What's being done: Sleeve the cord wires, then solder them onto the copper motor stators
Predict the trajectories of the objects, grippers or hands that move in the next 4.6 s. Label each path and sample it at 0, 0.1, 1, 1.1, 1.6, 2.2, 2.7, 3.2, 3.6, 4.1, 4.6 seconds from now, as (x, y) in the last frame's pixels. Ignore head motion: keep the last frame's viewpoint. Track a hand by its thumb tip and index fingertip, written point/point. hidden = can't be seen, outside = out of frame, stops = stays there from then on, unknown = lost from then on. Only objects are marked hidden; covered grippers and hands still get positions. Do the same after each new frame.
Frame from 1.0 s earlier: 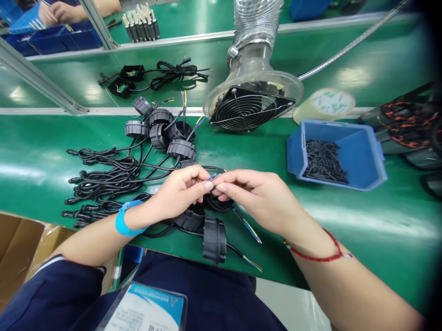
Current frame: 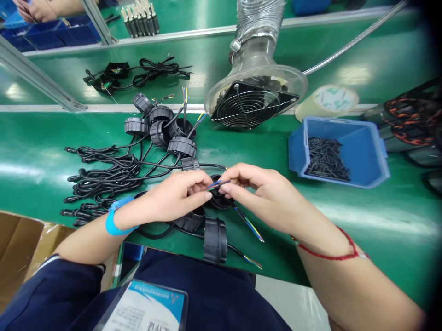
left hand: (211, 195)/(210, 197) (202, 198)/(204, 200) (204, 193)/(212, 194) (203, 194)/(215, 194) (203, 192)/(215, 194) (205, 193)/(216, 192) (204, 192)/(214, 193) (205, 192)/(213, 194) (204, 190)/(214, 190) stops
right hand: (224, 185)/(221, 187) (225, 186)/(223, 189) (229, 184)/(228, 188) (228, 186)/(227, 190) (229, 186)/(226, 191) (228, 192)/(226, 195) (230, 190)/(222, 187) (228, 187)/(227, 189) stops

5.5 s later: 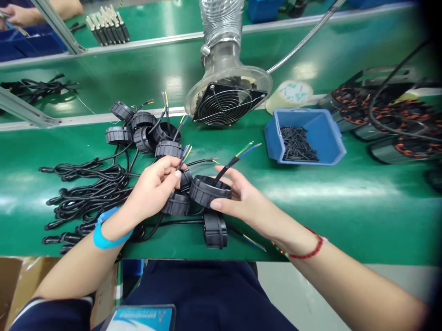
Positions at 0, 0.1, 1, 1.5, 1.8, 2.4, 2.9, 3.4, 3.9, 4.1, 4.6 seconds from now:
black power cord with round cap: (177, 203) (178, 208) (192, 217) (186, 218) (184, 218) (185, 219) (186, 199) (168, 188) stops
black power cord with round cap: (210, 191) (210, 189) (223, 205) (223, 205) (223, 205) (223, 205) (223, 205) (227, 204) (212, 163) (209, 159) (209, 159)
black power cord with round cap: (215, 230) (215, 230) (215, 230) (215, 230) (215, 230) (215, 230) (215, 230) (215, 230) (215, 230) (215, 230) (211, 203)
left hand: (181, 174)/(185, 171) (186, 181)/(189, 176) (201, 197)/(201, 199) (201, 189)/(196, 198) (202, 191)/(196, 200) (195, 197)/(201, 192) (192, 174)/(195, 171) (224, 225)/(230, 218) (215, 159)/(221, 152) (242, 211)/(251, 195) (232, 184)/(233, 181)
right hand: (207, 204)/(211, 169) (208, 203)/(215, 167) (238, 187)/(233, 186) (213, 163)/(212, 161) (217, 168)/(220, 170) (210, 182)/(216, 189) (268, 129)/(268, 119) (273, 134)/(273, 134) (275, 133)/(275, 133) (275, 133)/(275, 135) (286, 127)/(286, 127)

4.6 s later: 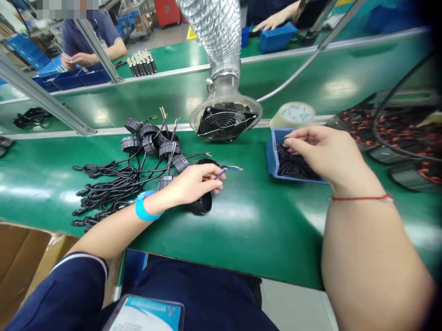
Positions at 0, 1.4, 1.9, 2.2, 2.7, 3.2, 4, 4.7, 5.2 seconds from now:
small black sleeve tube: hidden (234, 167) (235, 172) (235, 179) (228, 170) (226, 172) (222, 177) hidden hidden
left hand: (223, 189)/(225, 187) (220, 182)/(216, 190) (218, 177)/(212, 185) (220, 181)/(214, 187) (215, 181)/(211, 190) (215, 184)/(214, 192) (218, 187)/(214, 195) (215, 181)/(209, 190) (215, 180)/(208, 189)
right hand: (283, 144)/(284, 144) (240, 168)/(235, 171) (242, 174)/(236, 179) (236, 179)/(234, 184) (237, 168)/(231, 171) (236, 174)/(228, 179) (228, 179)/(225, 185) (284, 147)/(278, 149) (283, 146)/(278, 148)

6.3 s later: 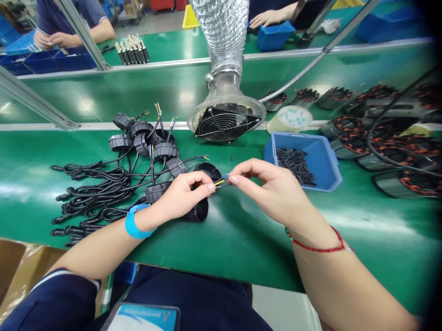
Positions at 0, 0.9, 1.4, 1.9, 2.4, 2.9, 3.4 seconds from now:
black power cord with round cap: (157, 192) (157, 192) (157, 192) (157, 192) (76, 177) outside hidden
black power cord with round cap: (208, 172) (208, 172) (208, 172) (208, 172) (147, 171) (94, 154) (94, 154)
black power cord with round cap: (197, 210) (196, 210) (195, 212) (195, 212) (97, 176) (27, 182) hidden
bundle of black cords with caps: (124, 175) (124, 175) (124, 175) (127, 184) (69, 184) outside outside
left hand: (216, 187)/(210, 194) (216, 191)/(213, 194) (192, 171)/(195, 161) (107, 184)/(105, 176) (55, 222)/(49, 196) (17, 224)/(7, 211) outside
right hand: (229, 177)/(230, 182) (221, 185)/(220, 183) (237, 181)/(237, 165) (130, 251)/(139, 247) (58, 211)/(53, 211) (16, 183)/(21, 186) outside

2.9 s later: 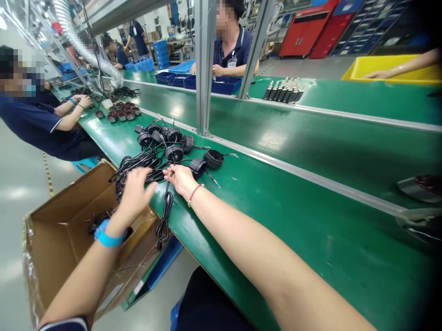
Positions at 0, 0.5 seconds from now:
bundle of black cords with caps: (147, 156) (162, 151)
left hand: (158, 187)/(156, 174) (139, 166)/(147, 156)
right hand: (172, 157)/(169, 159) (176, 148)/(179, 145)

